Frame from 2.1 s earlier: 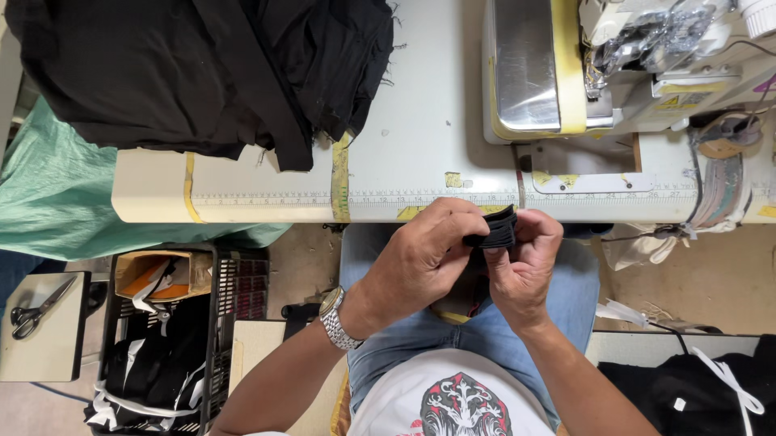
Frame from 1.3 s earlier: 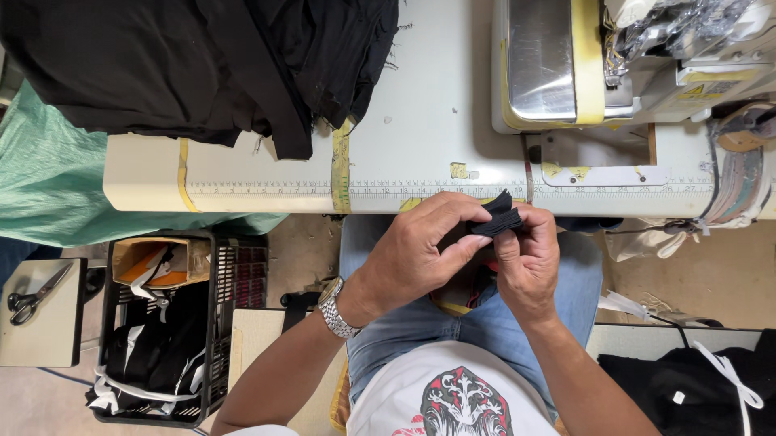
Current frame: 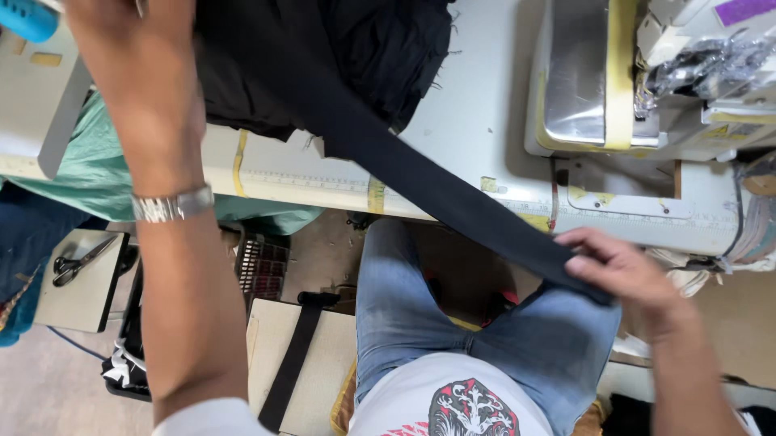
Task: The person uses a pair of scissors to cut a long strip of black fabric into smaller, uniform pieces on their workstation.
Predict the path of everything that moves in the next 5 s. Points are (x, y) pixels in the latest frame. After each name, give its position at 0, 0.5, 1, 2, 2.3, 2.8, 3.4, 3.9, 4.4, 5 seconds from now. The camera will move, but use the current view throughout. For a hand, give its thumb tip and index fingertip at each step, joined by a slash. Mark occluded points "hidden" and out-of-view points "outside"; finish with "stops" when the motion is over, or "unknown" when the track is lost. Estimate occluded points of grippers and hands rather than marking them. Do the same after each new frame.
bundle of black fabric strips: (388, 157) (428, 170) (401, 170) (376, 175) (389, 165) stops
black-handled scissors: hidden hidden hidden outside outside (734, 266) (617, 311) (508, 306) (493, 294) (510, 293)
left hand: (223, 75)/(188, 44) (268, 163)/(258, 151) (245, 157)/(233, 146) (228, 169)/(218, 161) (226, 164)/(218, 153) (448, 168)/(458, 157) (493, 181)/(499, 166) (490, 175)/(496, 163) stops
right hand: (570, 266)/(558, 243) (544, 217)/(548, 196) (517, 197)/(509, 183) outside unknown

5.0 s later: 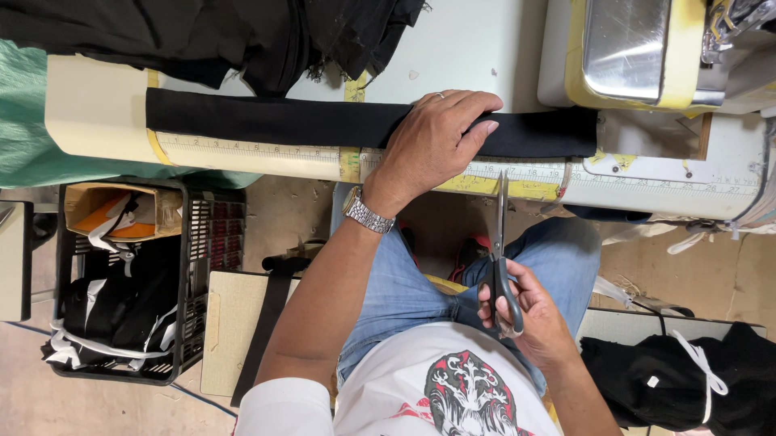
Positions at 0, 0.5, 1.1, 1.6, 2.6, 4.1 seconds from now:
black-handled scissors: (501, 260) (493, 261) (513, 254) (515, 261) (516, 217) (515, 187)
left hand: (491, 124)/(497, 109) (491, 124)/(497, 109) (502, 143)/(509, 128) (499, 152)/(504, 141) stops
right hand: (498, 303)/(497, 266) (492, 304)/(489, 266) (511, 304)/(505, 264) (518, 313)/(513, 265) (518, 268)/(507, 225) (498, 215)/(493, 223)

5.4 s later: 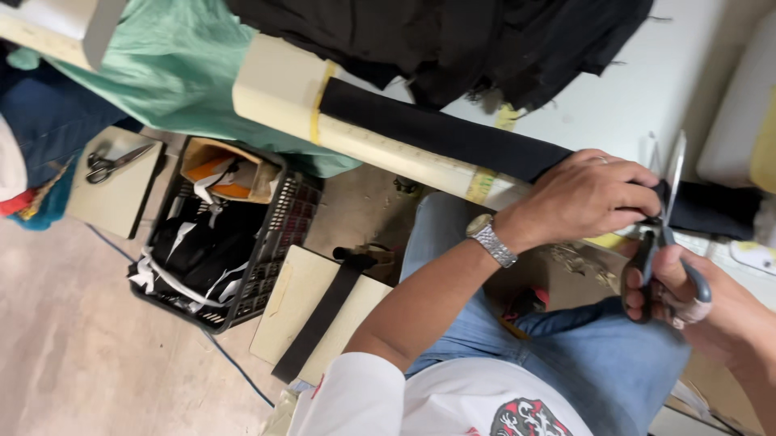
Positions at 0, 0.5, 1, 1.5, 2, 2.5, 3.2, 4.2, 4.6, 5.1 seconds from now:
bundle of black fabric strips: (497, 148) (513, 155) (501, 149) (540, 147) (484, 146) (481, 144) (487, 146) stops
black-handled scissors: (662, 233) (663, 242) (661, 239) (656, 330) (635, 307) (623, 291) (626, 263) (626, 262) (629, 257) (635, 252)
left hand: (637, 215)/(653, 213) (648, 219)/(661, 219) (642, 216)/(648, 214) (539, 147)/(536, 132) (628, 218)/(645, 208) (632, 212)/(644, 211) (639, 223)/(646, 218) (652, 203)/(637, 203) (658, 205)/(637, 206) (653, 209)/(633, 209)
right hand: (668, 249)/(637, 280) (640, 266)/(629, 263) (636, 245)/(628, 269) (639, 382)/(626, 325) (618, 345)/(602, 319) (604, 329)/(596, 299) (594, 292)/(593, 272) (604, 307)/(595, 279) (603, 304)/(598, 278) (609, 292)/(600, 270)

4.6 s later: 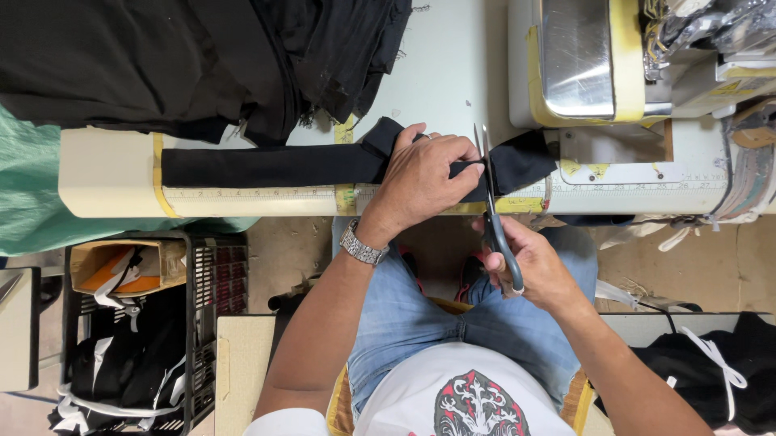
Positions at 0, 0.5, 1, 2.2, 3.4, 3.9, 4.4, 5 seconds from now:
bundle of black fabric strips: (325, 165) (325, 163) (324, 162) (310, 165) hidden hidden hidden (304, 63)
bundle of black fabric strips: (285, 321) (285, 321) (285, 321) (285, 321) (285, 321) (282, 317) (270, 315) (563, 259)
black-handled scissors: (491, 212) (490, 207) (509, 246) (577, 253) hidden hidden hidden hidden
left hand: (481, 165)/(470, 171) (480, 169)/(468, 174) (471, 157)/(471, 140) (192, 180)/(149, 173) (288, 289)/(284, 292) (293, 289)/(287, 292) (289, 276)/(279, 262) (496, 287)/(478, 233)
right hand: (484, 263)/(479, 239) (480, 252)/(474, 233) (502, 304)/(490, 261) (608, 299)/(551, 257) unknown

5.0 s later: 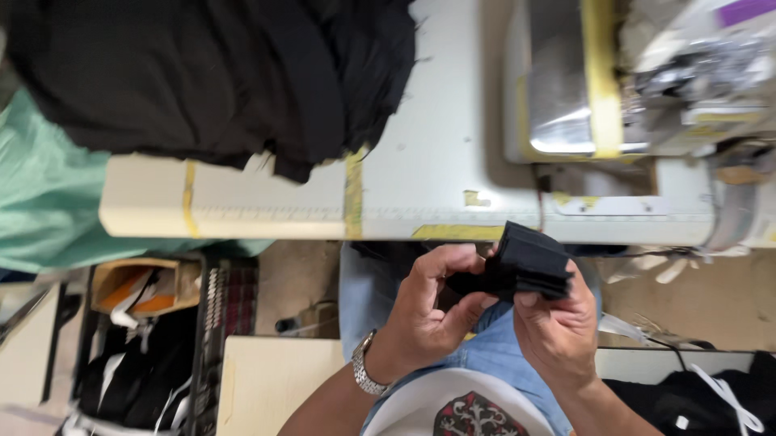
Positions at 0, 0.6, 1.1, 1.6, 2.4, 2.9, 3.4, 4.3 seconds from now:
bundle of black fabric strips: (524, 263) (540, 264) (521, 268) (521, 264) (537, 273) (578, 226) (359, 198) (365, 199)
left hand: (482, 300)/(465, 250) (518, 289)/(501, 215) (502, 280)/(506, 230) (504, 278)/(508, 229) (534, 286)/(556, 247) (723, 111)/(712, 110) (97, 98)/(65, 95) (187, 193)/(171, 184)
right hand: (523, 294)/(520, 255) (535, 287)/(535, 269) (521, 289)/(549, 240) (528, 283)/(540, 271) (547, 289)/(533, 273) (507, 252)/(487, 245) (551, 266)/(542, 255) (501, 207)/(500, 193)

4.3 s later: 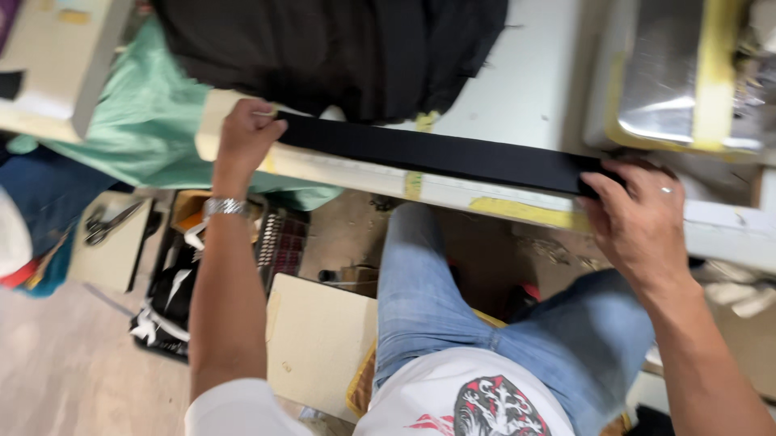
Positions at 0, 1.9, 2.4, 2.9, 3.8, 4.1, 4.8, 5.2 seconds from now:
bundle of black fabric strips: (449, 155) (492, 156) (449, 155) stops
black-handled scissors: hidden hidden hidden (563, 299) (565, 236) (565, 230) (564, 227) (569, 223)
left hand: (285, 123)/(274, 112) (358, 121)/(358, 112) (539, 184)/(540, 178) (557, 188)/(557, 181) (560, 188)/(561, 186) stops
right hand: (588, 194)/(591, 178) outside unknown

